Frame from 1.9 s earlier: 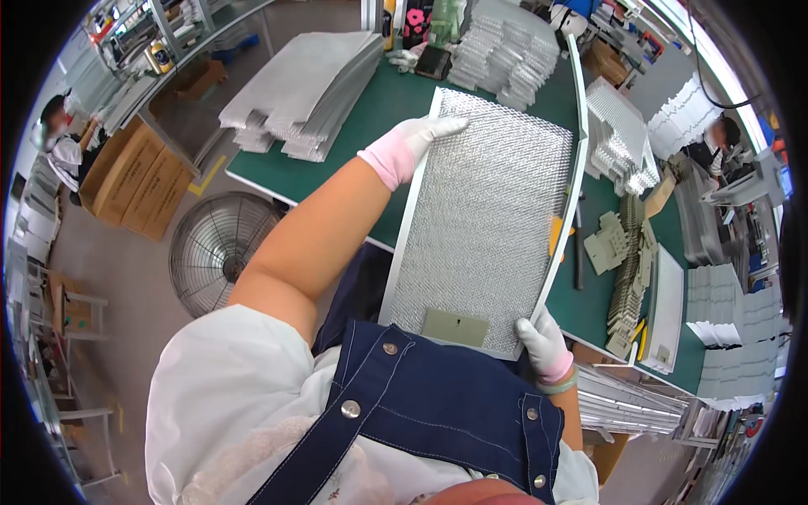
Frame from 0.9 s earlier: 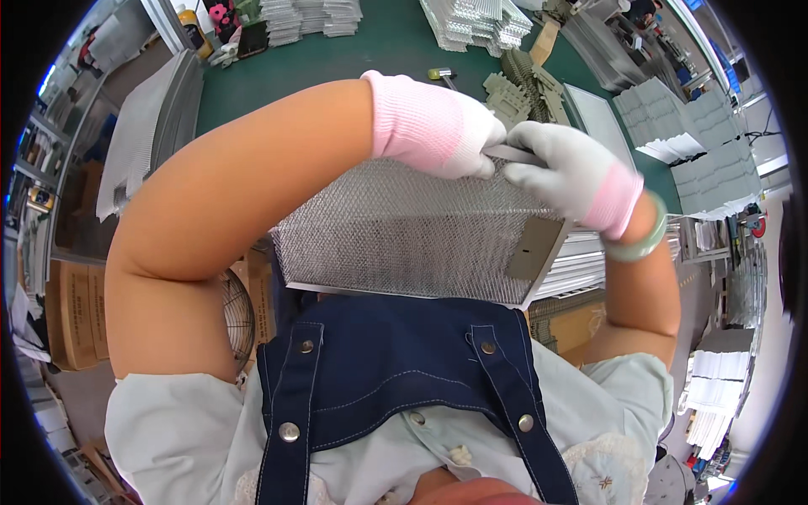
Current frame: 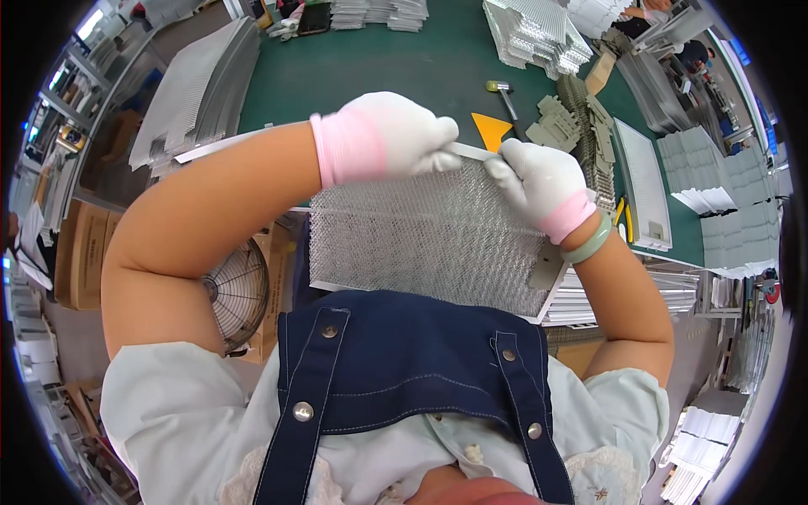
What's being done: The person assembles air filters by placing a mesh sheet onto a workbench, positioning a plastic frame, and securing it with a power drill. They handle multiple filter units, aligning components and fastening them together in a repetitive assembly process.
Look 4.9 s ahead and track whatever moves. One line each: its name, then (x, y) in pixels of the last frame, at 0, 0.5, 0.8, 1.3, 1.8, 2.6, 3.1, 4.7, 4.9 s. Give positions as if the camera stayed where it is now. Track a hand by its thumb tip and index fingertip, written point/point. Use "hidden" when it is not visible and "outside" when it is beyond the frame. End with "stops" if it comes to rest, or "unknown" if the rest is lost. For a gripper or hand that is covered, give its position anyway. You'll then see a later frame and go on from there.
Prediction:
metal-framed mesh filter: (427, 230) (420, 228) (420, 228) (429, 217) (484, 53) (468, 282) (463, 62) (426, 39) (424, 41)
left hand: (448, 166)/(423, 145) (384, 147)/(369, 142) (376, 151)/(364, 145) (361, 167)/(349, 127) (371, 40)/(376, 43) (372, 284)/(377, 257) outside/(381, 6) outside outside
right hand: (486, 165)/(509, 168) (477, 162)/(503, 167) (476, 164)/(498, 165) (505, 170)/(515, 176) (549, 112)/(544, 107) (466, 188)/(459, 179) (471, 163)/(466, 145) (525, 0)/outside outside

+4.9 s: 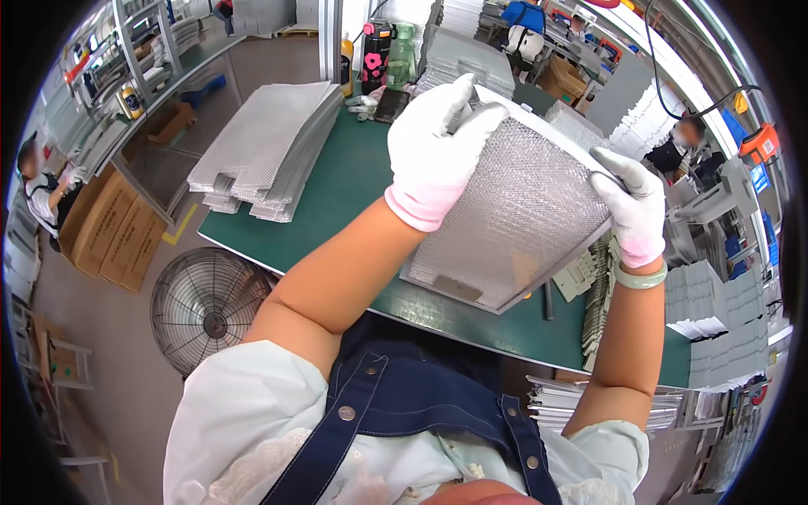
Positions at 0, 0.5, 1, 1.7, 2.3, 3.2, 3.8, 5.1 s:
metal-framed mesh filter: (508, 205) (508, 208) (505, 208) (574, 237) (480, 213) (483, 215) (489, 207) (498, 218)
small mallet with black handle: (548, 298) (548, 298) (548, 298) (548, 298) (541, 247) (628, 290) (555, 274) (546, 323)
orange power screwdriver with gray screw feeder: (739, 177) (739, 177) (739, 177) (739, 177) (739, 177) (739, 177) (739, 177) (673, 261)
left hand: (496, 122)/(467, 80) (492, 133)/(482, 87) (488, 143)/(473, 96) (575, 212)/(594, 183) (530, 311)/(526, 284) (540, 307)/(538, 280) (533, 312)/(533, 285) (570, 299)/(582, 275)
right hand: (592, 180)/(593, 152) (597, 188)/(595, 159) (586, 178)/(589, 142) (585, 265)/(591, 237) (535, 260)/(547, 264) (622, 321)/(630, 316) (550, 282)/(553, 272) (760, 253)/(757, 204)

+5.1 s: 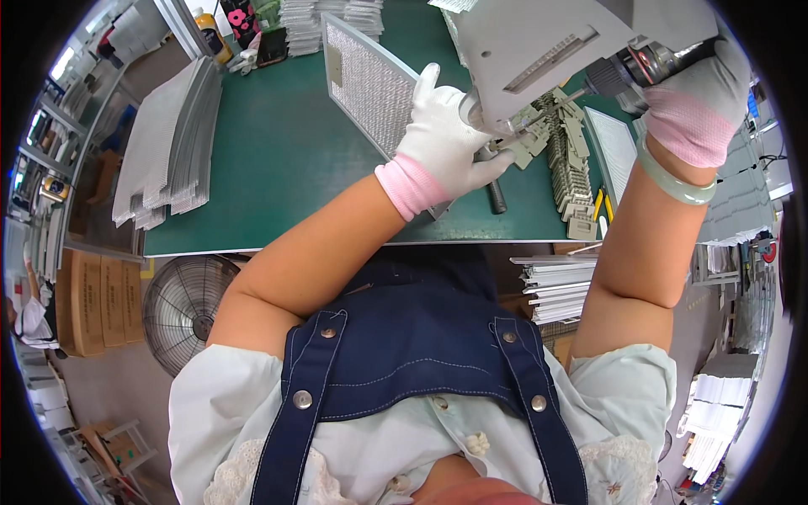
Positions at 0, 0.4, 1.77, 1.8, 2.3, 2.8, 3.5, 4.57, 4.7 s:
metal-framed mesh filter: (381, 98) (376, 96) (380, 98) (379, 96) (360, 92) (363, 95) (363, 102) stops
orange power screwdriver with gray screw feeder: (600, 44) (567, 41) (591, 33) (590, 32) (609, 21) (617, 115) (591, 147) (571, 147) (567, 146)
left hand: (507, 159)/(511, 127) (506, 158)/(511, 125) (497, 158)/(487, 133) (497, 160)/(489, 134) (479, 163)/(464, 143) (473, 168)/(457, 147) (516, 124)/(523, 120) (498, 150)/(501, 145) (498, 150)/(498, 146)

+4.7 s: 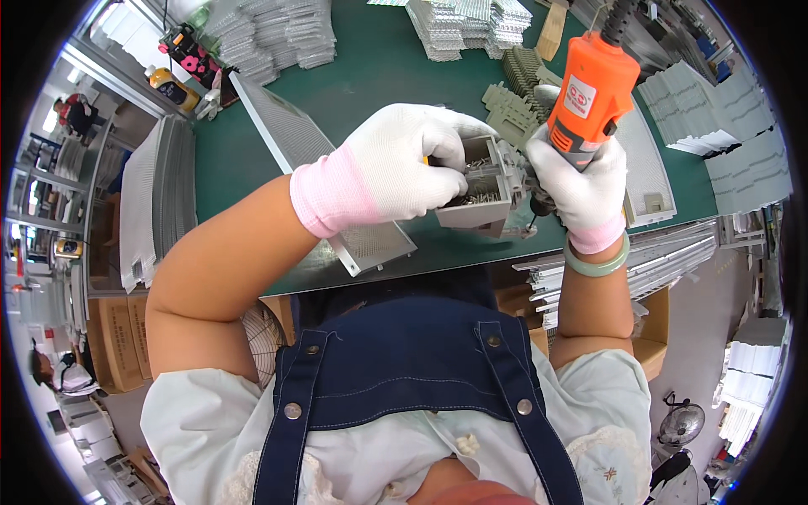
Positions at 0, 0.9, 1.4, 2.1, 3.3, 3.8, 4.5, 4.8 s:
orange power screwdriver with gray screw feeder: (549, 151) (570, 166) (572, 151) (570, 145) (530, 104) (501, 110) (510, 113) (509, 99)
yellow-handled cutting pliers: (611, 198) (611, 198) (611, 198) (611, 198) (611, 198) (610, 184) (634, 240) (626, 206)
left hand: (448, 187)/(451, 179) (487, 181)/(490, 173) (483, 174)/(484, 167) (476, 163)/(478, 160) (522, 100)/(534, 82) (494, 110)/(501, 72) (499, 104)/(506, 81) (495, 96)/(498, 55)
right hand: (528, 144)/(540, 105) (560, 153)/(561, 105) (553, 140)/(568, 109) (552, 141)/(564, 115) (605, 191)/(622, 201) (600, 192)/(618, 199) (616, 268)/(632, 198) (646, 238)/(621, 165)

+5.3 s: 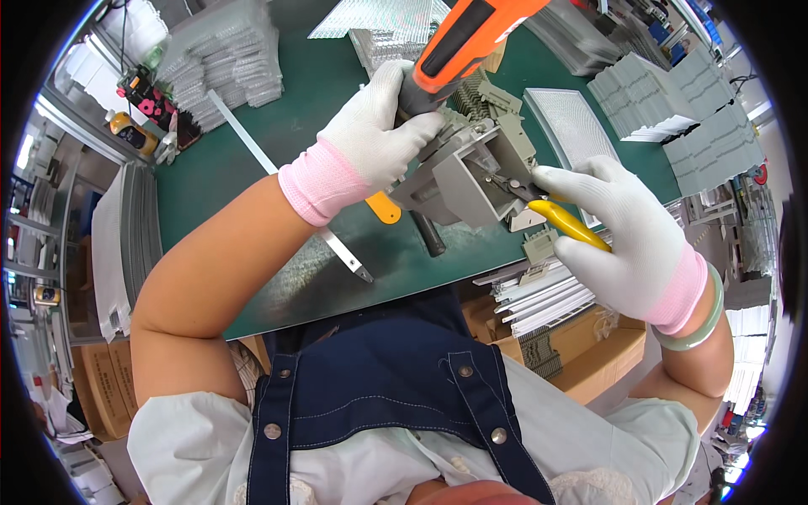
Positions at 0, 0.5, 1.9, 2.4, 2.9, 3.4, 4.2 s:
orange power screwdriver with gray screw feeder: (444, 116) (453, 118) (449, 108) (433, 108) (436, 118) (424, 116) (410, 121)
yellow-handled cutting pliers: (553, 212) (564, 232) (573, 194) (585, 184) (590, 193) (467, 225) (467, 239)
olive plastic latch plate: (540, 247) (540, 247) (540, 247) (540, 247) (540, 247) (540, 247) (548, 185)
left hand: (428, 123)/(424, 82) (432, 135)/(431, 102) (430, 121)/(414, 86) (421, 121)/(403, 88) (426, 129)/(413, 95) (414, 105)/(415, 82) (399, 105)/(401, 79)
right hand: (579, 241)/(551, 180) (573, 244)/(555, 202) (603, 232)/(570, 183) (608, 224)/(587, 169) (610, 220)/(582, 167) (459, 238)/(465, 219) (527, 186)/(561, 171)

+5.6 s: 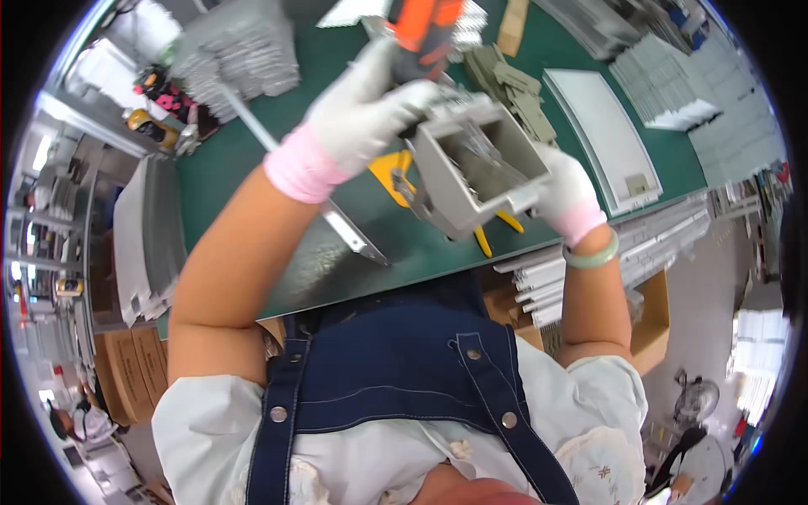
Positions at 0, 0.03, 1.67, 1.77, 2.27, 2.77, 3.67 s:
metal-framed mesh filter: (326, 212) (326, 212) (288, 179) (287, 177) (286, 176) (286, 177) (290, 165)
orange power screwdriver with gray screw feeder: (442, 107) (448, 103) hidden (536, 29) (554, 55) (464, 21) (463, 21)
left hand: (422, 87)/(429, 55) (431, 85)/(435, 52) (422, 208)/(390, 184) (418, 205)/(405, 167) (419, 203)/(397, 172) (418, 206)/(394, 167) (430, 206)/(400, 172)
right hand: (521, 182)/(522, 166) (513, 151)/(514, 133) unknown

